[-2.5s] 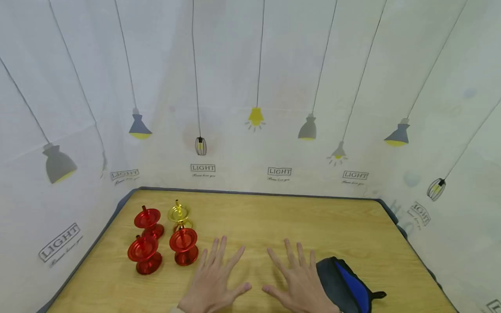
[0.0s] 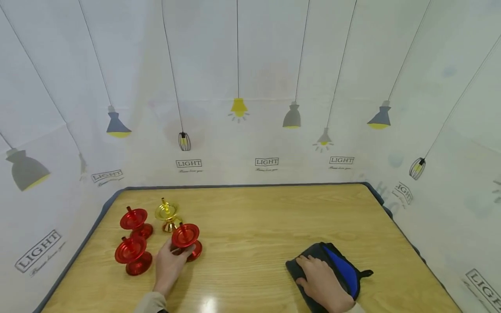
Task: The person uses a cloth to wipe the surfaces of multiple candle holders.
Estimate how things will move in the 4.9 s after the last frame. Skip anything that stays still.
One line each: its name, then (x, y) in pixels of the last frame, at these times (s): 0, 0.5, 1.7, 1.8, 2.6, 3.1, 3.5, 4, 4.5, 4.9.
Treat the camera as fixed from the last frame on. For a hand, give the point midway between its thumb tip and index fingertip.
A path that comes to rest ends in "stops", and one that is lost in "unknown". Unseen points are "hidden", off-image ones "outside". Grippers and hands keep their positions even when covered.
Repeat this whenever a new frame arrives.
red metal candle holder: (187, 241) (214, 237) (250, 241) (250, 241) (251, 259) (251, 259) (256, 243) (252, 247) (247, 257) (248, 251)
dark gray and blue cloth: (326, 273) (326, 273) (275, 260) (274, 260) (271, 266) (271, 264) (274, 256) (272, 261) (266, 268) (267, 262)
left hand: (193, 237) (221, 233) (255, 240) (255, 240) (257, 251) (257, 248) (257, 242) (257, 243) (255, 252) (257, 247)
right hand: (293, 266) (294, 255) (274, 227) (273, 227) (268, 237) (270, 234) (277, 226) (274, 229) (268, 234) (272, 230)

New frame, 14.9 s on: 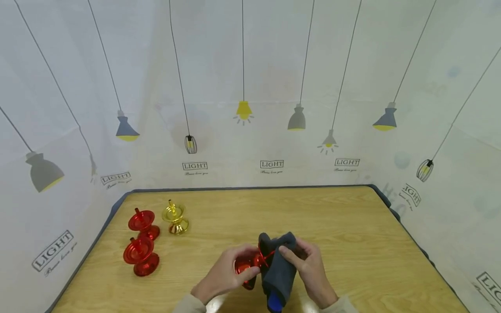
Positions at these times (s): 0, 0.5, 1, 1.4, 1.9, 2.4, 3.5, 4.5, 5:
red metal candle holder: (254, 262) (256, 258) (252, 263) (254, 257) (255, 256) (252, 249) (256, 256) stops
dark gray and blue cloth: (279, 269) (278, 267) (275, 268) (277, 264) (277, 264) (279, 257) (278, 263) stops
left hand: (264, 255) (260, 253) (261, 258) (259, 254) (260, 253) (258, 246) (257, 250) (260, 250) (262, 246)

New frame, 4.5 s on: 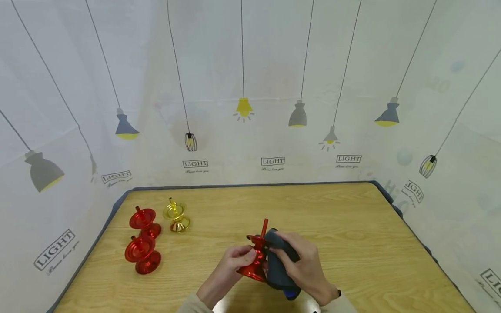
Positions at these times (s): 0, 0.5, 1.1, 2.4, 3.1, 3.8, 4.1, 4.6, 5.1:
dark gray and blue cloth: (281, 263) (279, 263) (276, 262) (280, 263) (277, 257) (280, 254) (278, 255) (279, 259) (281, 252)

